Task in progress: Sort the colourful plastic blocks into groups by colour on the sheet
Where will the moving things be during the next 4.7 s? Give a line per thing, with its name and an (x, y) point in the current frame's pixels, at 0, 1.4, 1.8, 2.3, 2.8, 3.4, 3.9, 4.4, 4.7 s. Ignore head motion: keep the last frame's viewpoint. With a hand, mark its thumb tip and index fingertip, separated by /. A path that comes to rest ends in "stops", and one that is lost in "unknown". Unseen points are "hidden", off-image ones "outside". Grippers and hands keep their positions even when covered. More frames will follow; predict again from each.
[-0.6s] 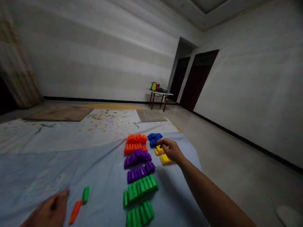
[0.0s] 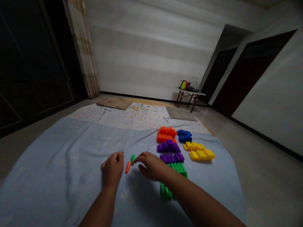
orange plastic block: (128, 167) (181, 146) (181, 138) (174, 138) (174, 139) hidden hidden hidden hidden
green plastic block: (133, 160) (133, 160) (133, 160) (133, 160) (133, 160) (140, 163) (150, 146) (178, 185) (177, 186)
right hand: (141, 167)/(132, 163) (182, 149)/(181, 146) (182, 139)/(180, 139) (175, 139)/(175, 139) (176, 137)/(174, 139) (143, 163)/(135, 160) (151, 153)/(149, 148) (177, 192)/(175, 180) (176, 192)/(173, 181)

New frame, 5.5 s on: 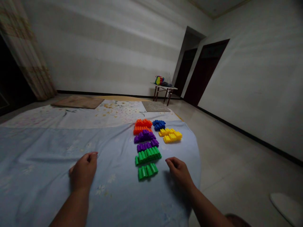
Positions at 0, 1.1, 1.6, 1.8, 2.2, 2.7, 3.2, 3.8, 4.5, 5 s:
right hand: (168, 161)/(167, 165) (177, 160)/(177, 153) (178, 163)/(178, 155) (176, 155)/(173, 151) (160, 142)/(157, 140) (158, 142)/(155, 142) (158, 141)/(154, 141) (159, 140)/(156, 140) (156, 138)/(156, 136) (151, 140)/(152, 137)

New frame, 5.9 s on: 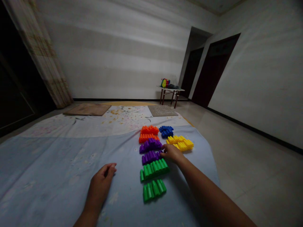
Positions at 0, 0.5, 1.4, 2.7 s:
left hand: (115, 166)/(115, 165) (115, 166)/(115, 165) (114, 166)/(114, 165) (113, 167)/(110, 179)
right hand: (161, 154)/(161, 150) (160, 153)/(160, 150) (176, 154)/(175, 161) (178, 161)/(176, 166)

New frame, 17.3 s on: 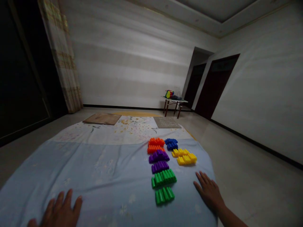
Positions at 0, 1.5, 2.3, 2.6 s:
bunch of yellow blocks: (185, 157) (181, 155) (157, 156) (147, 157)
bunch of purple blocks: (159, 161) (159, 161) (145, 167) (141, 169)
right hand: (195, 184)/(196, 174) (191, 153)/(192, 152) unknown

